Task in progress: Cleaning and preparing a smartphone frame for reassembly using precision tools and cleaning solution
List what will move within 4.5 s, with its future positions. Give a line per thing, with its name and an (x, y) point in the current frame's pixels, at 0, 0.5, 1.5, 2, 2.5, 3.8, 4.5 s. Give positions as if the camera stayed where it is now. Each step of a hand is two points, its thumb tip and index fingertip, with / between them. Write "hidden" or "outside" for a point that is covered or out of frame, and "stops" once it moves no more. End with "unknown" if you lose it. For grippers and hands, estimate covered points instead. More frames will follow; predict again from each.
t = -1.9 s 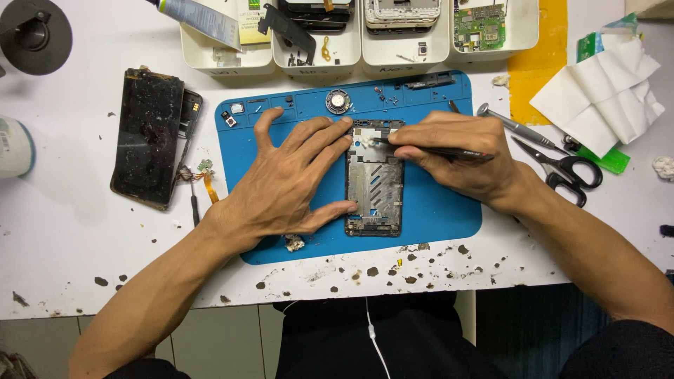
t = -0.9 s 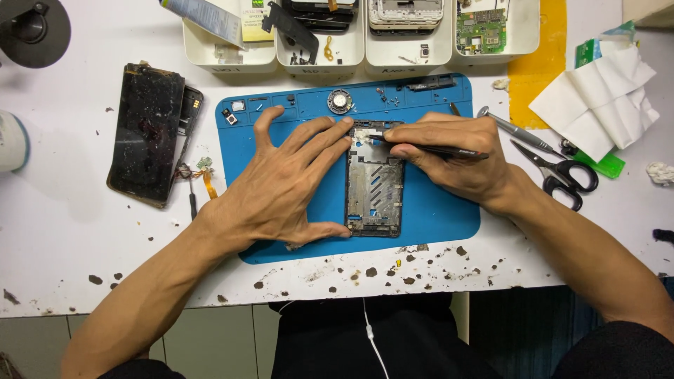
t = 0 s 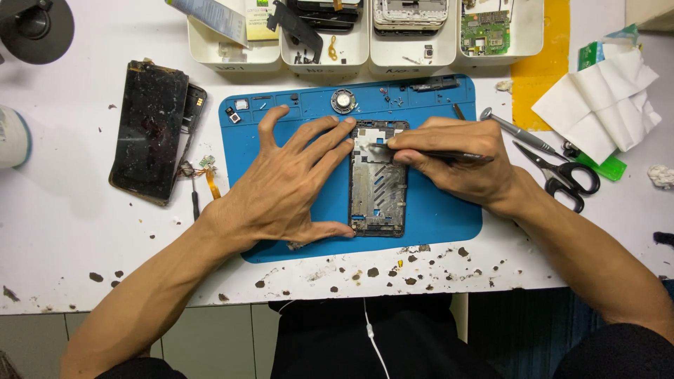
black tweezers: (437, 153) (448, 144) (442, 154) (461, 153) (441, 160) (448, 159) (465, 152)
small white tissue wad: (364, 143) (378, 136) (377, 146) (388, 158) (371, 159) (378, 160) (393, 152)
right hand: (396, 160)/(391, 144) (410, 147)/(407, 135) (408, 158)/(403, 145) (423, 164)/(417, 152) (404, 172)/(399, 157) (410, 171)/(404, 156) (425, 162)/(420, 147)

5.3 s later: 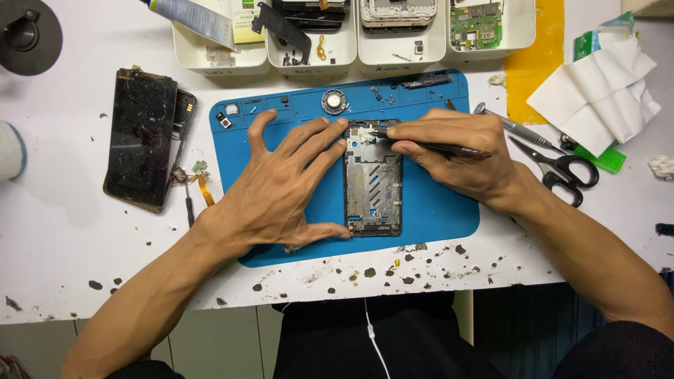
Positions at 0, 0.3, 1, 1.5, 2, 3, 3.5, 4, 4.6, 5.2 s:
black tweezers: (432, 145) (439, 143) (449, 144) (441, 149) (447, 146) (472, 141) (466, 141) (460, 141) (479, 131) (469, 144)
small white tissue wad: (368, 135) (372, 141) (375, 150) (368, 152) (373, 146) (399, 154) (394, 158) (392, 164) (394, 165) (397, 162)
left hand: (355, 241)/(343, 143) (356, 242)/(342, 142) (354, 242)/(342, 143) (355, 243)/(341, 143) (355, 241)/(342, 143) (355, 242)/(342, 143) (355, 242)/(343, 141) (365, 196)/(362, 144) (391, 166)/(386, 162) (393, 166)/(385, 156)
right hand: (394, 148)/(390, 134) (397, 149)/(393, 135) (411, 153)/(401, 137) (404, 162)/(395, 145) (412, 157)/(404, 140) (435, 160)/(427, 143) (429, 161)/(419, 144) (430, 157)/(414, 146) (446, 145)/(431, 138) (435, 163)/(422, 146)

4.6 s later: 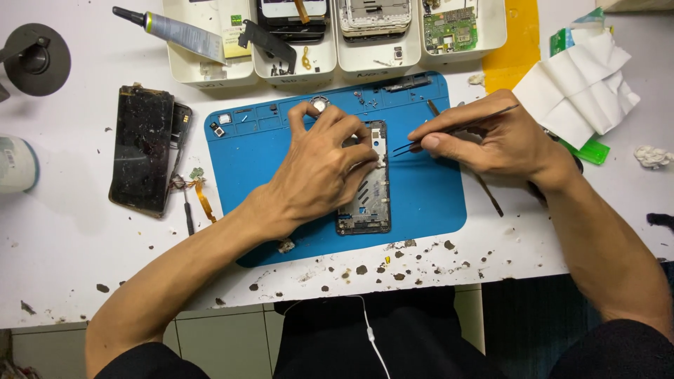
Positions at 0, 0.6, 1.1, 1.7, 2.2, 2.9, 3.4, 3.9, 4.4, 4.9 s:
black tweezers: (456, 128) (447, 141) (440, 149) (437, 152) (437, 155) (454, 138) (445, 140) (446, 143) (445, 144) (449, 138)
small white tissue wad: (379, 164) (382, 162) (377, 161) (376, 160) (375, 160) (382, 147) (380, 138) (380, 143) (378, 157) (381, 151)
left hand: (377, 165)/(371, 162) (379, 166)/(371, 156) (361, 163)/(356, 137) (321, 162)/(334, 167) (350, 225)/(342, 145) (351, 231)/(339, 145) (350, 235)/(340, 144) (350, 234)/(340, 144) (350, 236)/(340, 143) (351, 235)/(346, 144)
right hand: (426, 143)/(412, 137) (417, 160)/(404, 145) (413, 166)/(398, 153) (405, 161)/(397, 156) (402, 163)/(396, 158) (416, 143)/(410, 140) (409, 143)/(404, 136) (407, 148)/(404, 144) (410, 155)/(402, 148) (411, 145)/(405, 143)

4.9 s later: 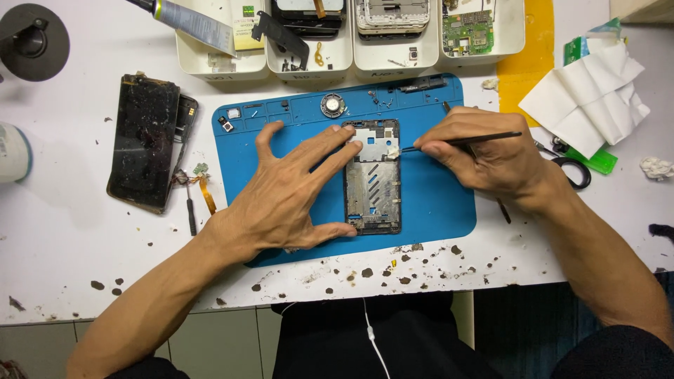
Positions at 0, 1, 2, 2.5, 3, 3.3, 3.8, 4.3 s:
black tweezers: (461, 142) (460, 125) (475, 110) (454, 163) (451, 155) stops
small white tissue wad: (394, 153) (386, 133) (388, 135) (470, 235) (455, 240) stops
left hand: (358, 237)/(358, 144) (358, 239)/(342, 125) (358, 215)/(340, 121) (318, 149)/(306, 151) (322, 225)/(331, 209) (344, 231)/(346, 185) (346, 218)/(324, 173) (345, 205)/(352, 178)
right hand: (425, 148)/(418, 146) (423, 128)/(417, 124) (448, 110)/(428, 108) (431, 151)/(480, 183) (443, 169)/(478, 186) (419, 194)/(406, 186) (422, 186)/(417, 151) (388, 215)/(401, 166)

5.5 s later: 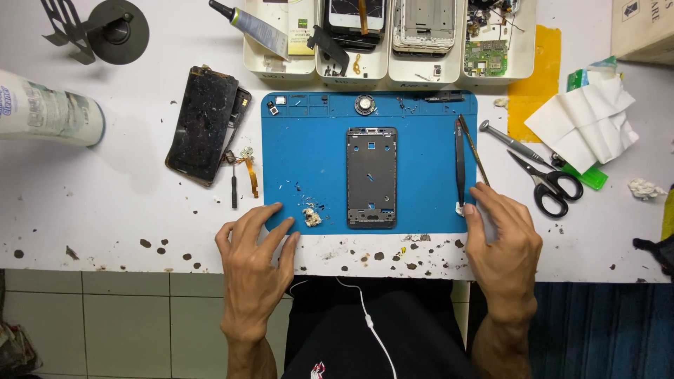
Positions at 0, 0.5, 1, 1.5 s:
black tweezers: (460, 163) (460, 163) (442, 164) (432, 166)
left hand: (297, 235)/(292, 221) (296, 228)/(292, 218) (309, 225)/(303, 205) (288, 208)/(287, 203)
right hand: (469, 208)/(472, 190) (450, 204)/(468, 182) (438, 199)/(447, 187) (482, 201)/(504, 176)

